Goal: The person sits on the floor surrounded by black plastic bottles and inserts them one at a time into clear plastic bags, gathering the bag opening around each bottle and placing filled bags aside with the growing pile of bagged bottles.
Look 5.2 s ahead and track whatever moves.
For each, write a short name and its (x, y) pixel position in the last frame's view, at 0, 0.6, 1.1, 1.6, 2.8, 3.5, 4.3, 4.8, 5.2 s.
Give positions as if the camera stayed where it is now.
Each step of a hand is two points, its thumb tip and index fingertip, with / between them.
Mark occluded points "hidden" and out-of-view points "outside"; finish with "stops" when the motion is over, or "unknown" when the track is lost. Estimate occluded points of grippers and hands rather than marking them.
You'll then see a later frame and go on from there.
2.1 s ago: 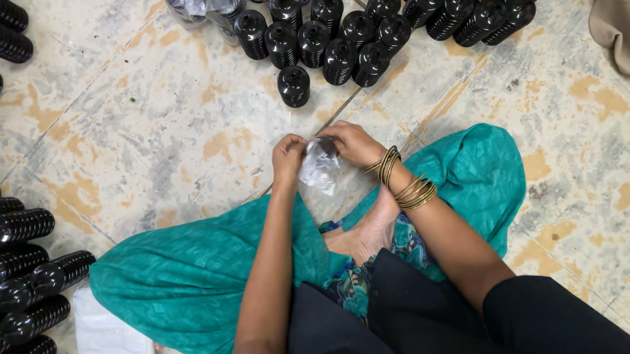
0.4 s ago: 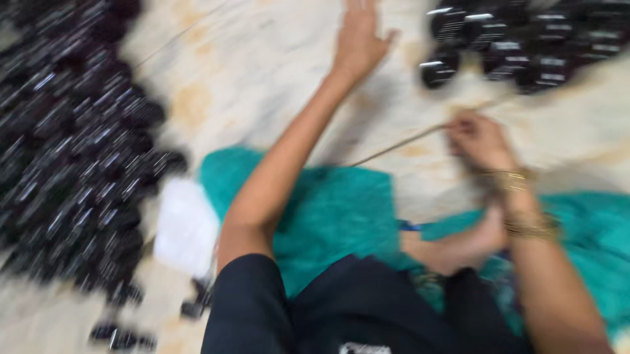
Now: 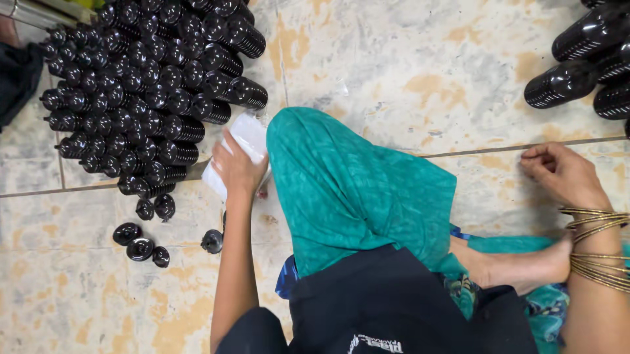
white packet of plastic bags: (237, 155) (255, 129) (369, 216) (370, 207) (361, 205) (360, 204) (352, 206) (243, 180) (250, 178)
small bunch of clear plastic bags: hidden hidden hidden hidden hidden hidden (460, 184) (585, 162) (474, 169)
left hand: (268, 153)/(221, 127) (245, 175)/(240, 185) (406, 193)/(390, 167) (393, 165)/(370, 176) (398, 165)/(376, 169) (399, 163)/(378, 166) (374, 165)/(359, 172) (262, 153)/(255, 150) (454, 164)/(470, 170)
right hand: (525, 165)/(528, 159) (460, 192)/(446, 168) (423, 193)/(405, 186) (440, 223)/(440, 216) (417, 219)/(420, 216) (419, 217)/(424, 218) (492, 185)/(482, 183) (621, 163)/(609, 150) (441, 231)/(448, 214)

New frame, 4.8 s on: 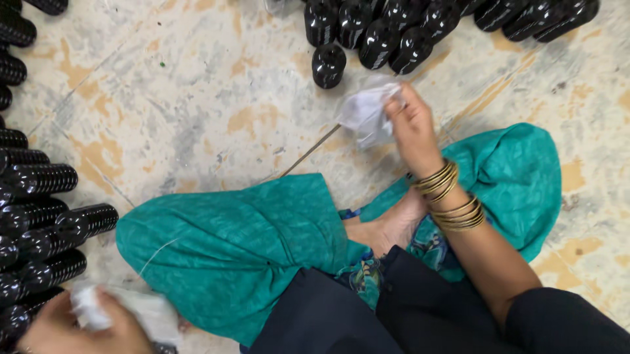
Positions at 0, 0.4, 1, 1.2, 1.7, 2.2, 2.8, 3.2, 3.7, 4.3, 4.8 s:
white packet of plastic bags: (128, 313) (139, 292) stops
small bunch of clear plastic bags: (368, 113) (305, 166) (323, 195) (329, 172) (336, 148) (354, 200) (347, 267) (305, 254) (309, 131) (329, 151) (310, 121)
left hand: (119, 281)/(112, 282) (293, 170)/(311, 165) (315, 196)/(321, 186) (300, 187)/(305, 176) (304, 169)/(300, 145) (327, 218)/(340, 205) (300, 275)/(295, 267) (249, 251)/(245, 243) (265, 98)/(268, 91) (311, 120)/(296, 107) (290, 103)/(297, 126)
right hand: (384, 102)/(375, 96) (313, 232)/(307, 217) (338, 153)/(332, 150) (363, 133)/(357, 140) (374, 126)/(368, 131) (354, 197)/(336, 169) (351, 249)/(331, 210) (333, 239)/(326, 213) (333, 115)/(321, 111) (340, 134)/(335, 133) (354, 86)/(358, 72)

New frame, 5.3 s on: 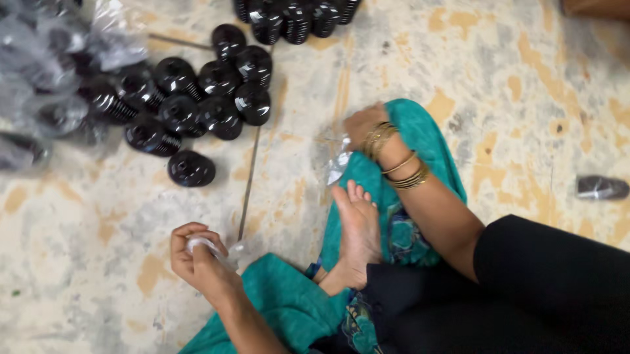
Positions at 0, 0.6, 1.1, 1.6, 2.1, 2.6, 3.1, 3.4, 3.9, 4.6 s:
small bunch of clear plastic bags: (215, 252) (211, 190) (234, 237) (239, 229) (255, 234) (261, 234) (247, 210) (248, 232) (260, 233) (254, 228)
clear plastic bag: (337, 157) (296, 177) (257, 197) (257, 195) (270, 196) (283, 203) (297, 223) (280, 202) (276, 201) (282, 217)
black ribbed plastic bottle: (191, 168) (198, 163) (222, 172) stops
left hand: (208, 239)/(206, 228) (218, 170)/(178, 154) (250, 214)/(212, 203) (242, 207)/(242, 204) (239, 208)/(240, 204) (258, 200)/(259, 194) (252, 200)/(251, 196) (227, 208)/(232, 198) (234, 205)/(241, 201) (256, 206)/(252, 198)
right hand: (349, 146)/(353, 125) (282, 165)/(271, 166) (262, 204)/(233, 177) (272, 215)/(221, 172) (257, 180)/(261, 181) (255, 183)/(280, 178) (259, 203)/(267, 193) (259, 191)/(269, 185) (266, 196)/(250, 191) (252, 201)/(249, 192)

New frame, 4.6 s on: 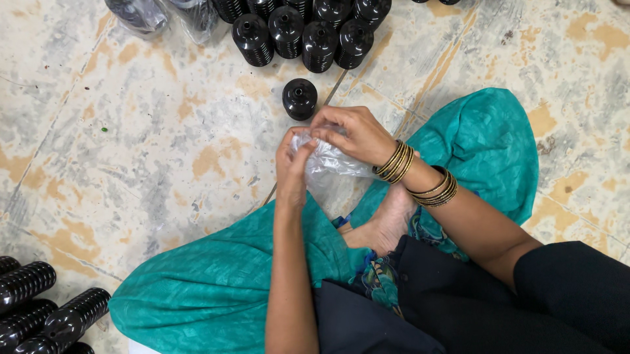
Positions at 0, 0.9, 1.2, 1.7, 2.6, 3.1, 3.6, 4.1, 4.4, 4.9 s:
small bunch of clear plastic bags: (305, 162) (300, 162) (296, 156) (297, 147) (289, 141) (293, 138) (288, 150) (312, 178) (313, 175) (293, 143)
clear plastic bag: (335, 162) (326, 162) (328, 166) (325, 161) (319, 158) (324, 157) (321, 160) (331, 162) (339, 133) (312, 126)
left hand: (315, 143)/(314, 135) (281, 130)/(302, 139) (304, 132)/(306, 138) (311, 133)/(306, 131) (309, 125)/(305, 137) (308, 126)/(308, 133) (300, 131)/(303, 135) (302, 138)/(311, 139) (313, 142)/(316, 140) (285, 107)/(284, 111)
right hand: (317, 133)/(317, 125) (315, 135)/(327, 139) (319, 123)/(326, 129) (319, 127)/(321, 134) (320, 131)/(323, 133) (322, 128)/(323, 125) (320, 133)/(324, 133) (336, 105)/(334, 117) (342, 113)/(332, 102) (317, 98)/(294, 90)

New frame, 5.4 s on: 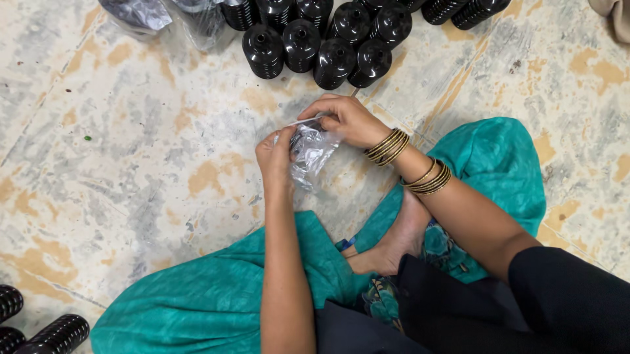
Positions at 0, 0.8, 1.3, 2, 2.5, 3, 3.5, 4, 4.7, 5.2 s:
small bunch of clear plastic bags: (298, 172) (291, 183) (294, 191) (297, 203) (296, 200) (296, 198) (293, 193) (294, 199) (231, 130) (260, 150)
clear plastic bag: (313, 148) (295, 144) (290, 149) (292, 150) (289, 148) (285, 145) (286, 144) (293, 145) (188, 61) (195, 42)
black ribbed plastic bottle: (303, 139) (311, 149) (304, 154) (300, 152) (297, 149) (292, 145) (291, 143) (294, 144) (188, 59) (191, 40)
black ribbed plastic bottle: (370, 63) (370, 63) (370, 63) (370, 63) (370, 63) (370, 63) (370, 63) (370, 63) (371, 65) (358, 75)
left hand: (288, 129)/(291, 142) (276, 141)/(271, 139) (283, 157)/(274, 150) (288, 163)/(278, 158) (290, 161)/(280, 151) (282, 161)/(276, 150) (282, 158)/(274, 155) (285, 161)/(268, 155) (215, 68)/(166, 63) (236, 128)/(227, 108)
right hand: (324, 123)/(302, 118) (310, 128)/(302, 119) (310, 133)/(304, 124) (310, 135)/(309, 119) (312, 139)/(309, 121) (307, 135)/(304, 118) (308, 127)/(308, 119) (315, 137)/(313, 119) (361, 90)/(367, 51) (344, 88)/(363, 60)

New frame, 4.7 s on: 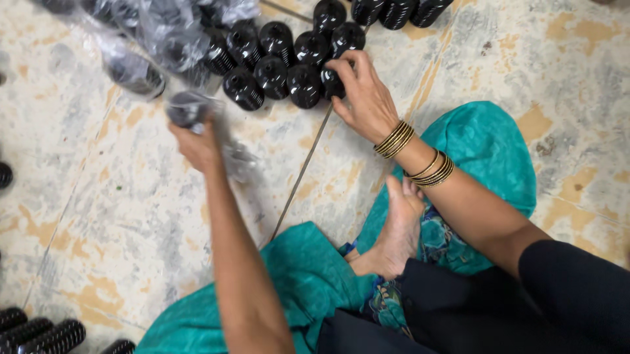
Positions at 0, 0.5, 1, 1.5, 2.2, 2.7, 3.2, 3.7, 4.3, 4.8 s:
small bunch of clear plastic bags: (236, 160) (258, 174) (298, 187) (298, 201) (277, 187) (274, 188) (275, 187) (279, 186) (266, 194) (284, 192)
clear plastic bag: (190, 110) (183, 95) stops
black ribbed plastic bottle: (188, 109) (181, 94) stops
black ribbed plastic bottle: (337, 81) (331, 91) (308, 146) stops
clear plastic bag: hidden hidden hidden (311, 165) (318, 194) (323, 199) (326, 199) (327, 197) (310, 204) (321, 206)
left hand: (213, 111)/(174, 115) (234, 158)/(225, 142) (292, 188)/(280, 163) (296, 174)/(294, 162) (293, 165)/(289, 184) (288, 164)/(288, 181) (291, 167)/(292, 176) (296, 169)/(294, 174) (285, 180)/(284, 182) (283, 165)/(286, 170)
right hand: (335, 104)/(329, 70) (320, 105)/(331, 77) (312, 159)/(304, 142) (312, 155)/(308, 158) (305, 170)/(306, 164) (306, 176)/(305, 173) (307, 172)/(303, 169) (305, 168)/(302, 161) (301, 186)/(297, 180) (298, 175)/(297, 172)

